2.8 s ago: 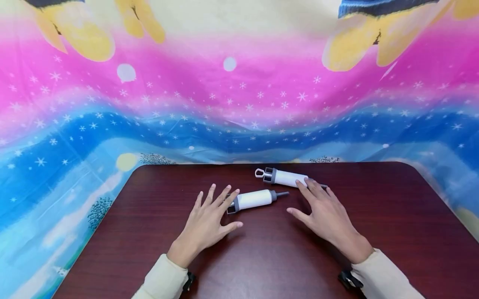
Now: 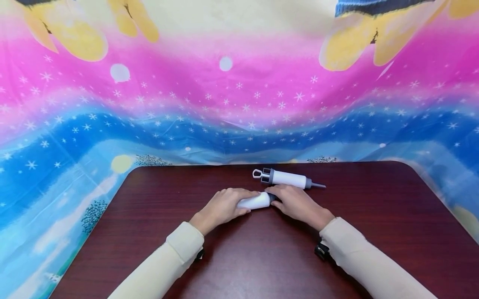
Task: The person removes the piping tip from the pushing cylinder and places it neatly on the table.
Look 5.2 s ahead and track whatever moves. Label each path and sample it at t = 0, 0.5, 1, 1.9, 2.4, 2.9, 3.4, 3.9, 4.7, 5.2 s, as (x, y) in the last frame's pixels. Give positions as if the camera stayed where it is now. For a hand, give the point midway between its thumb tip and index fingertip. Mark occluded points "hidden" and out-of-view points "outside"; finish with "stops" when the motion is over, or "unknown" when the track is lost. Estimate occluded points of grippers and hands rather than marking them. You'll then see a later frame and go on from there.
right hand: (270, 198) (273, 201) (276, 203) stops

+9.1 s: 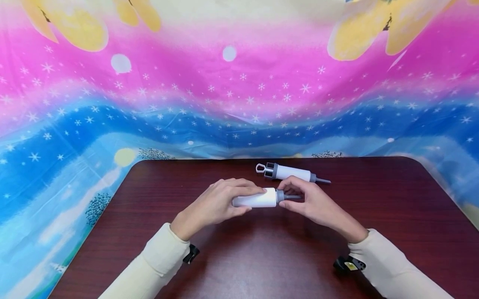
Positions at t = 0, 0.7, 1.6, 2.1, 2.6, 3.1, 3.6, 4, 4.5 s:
white piping cylinder with plunger: (249, 199) (249, 200) (248, 200) (244, 200) (236, 210) (227, 213) stops
left hand: (259, 202) (259, 203) (258, 203) (254, 202) (243, 210) (235, 215) stops

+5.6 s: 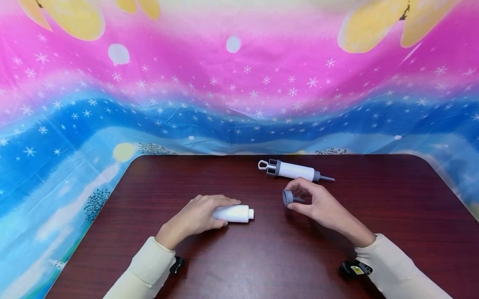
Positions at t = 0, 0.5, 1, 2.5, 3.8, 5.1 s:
gray screw ring: (288, 198) (288, 198) (287, 198) (283, 199) (278, 199) (274, 200)
long gray piping tip: (297, 199) (297, 199) (297, 199) (292, 202) hidden (283, 203)
right hand: (289, 199) (289, 199) (289, 199) (286, 200) (280, 199) (284, 204)

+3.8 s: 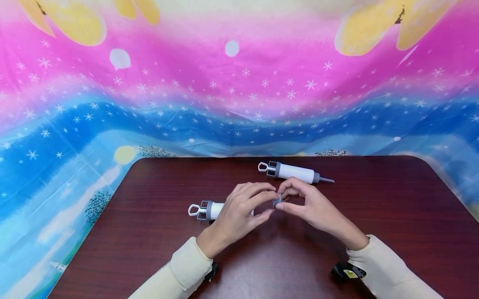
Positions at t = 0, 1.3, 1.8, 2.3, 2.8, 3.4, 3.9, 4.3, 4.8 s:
right hand: (279, 200) (283, 205) (286, 206) (286, 207) (284, 208) (283, 209) (283, 209) (282, 208) (277, 207)

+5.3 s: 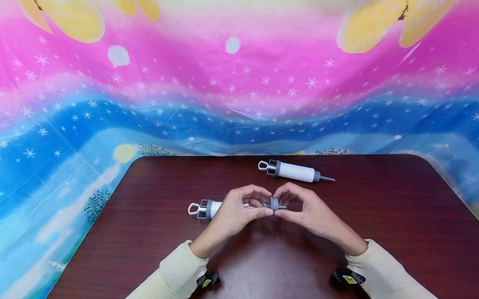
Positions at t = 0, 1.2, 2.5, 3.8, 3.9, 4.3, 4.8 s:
gray screw ring: (274, 203) (280, 203) (304, 204) (322, 215) (322, 216) (324, 218) (324, 219)
long gray piping tip: (276, 207) (268, 205) (275, 207) (300, 219) stops
left hand: (275, 205) (271, 205) (278, 208) (299, 220) stops
right hand: (277, 206) (282, 204) (306, 204) (323, 215) (324, 216) (325, 218) (325, 220)

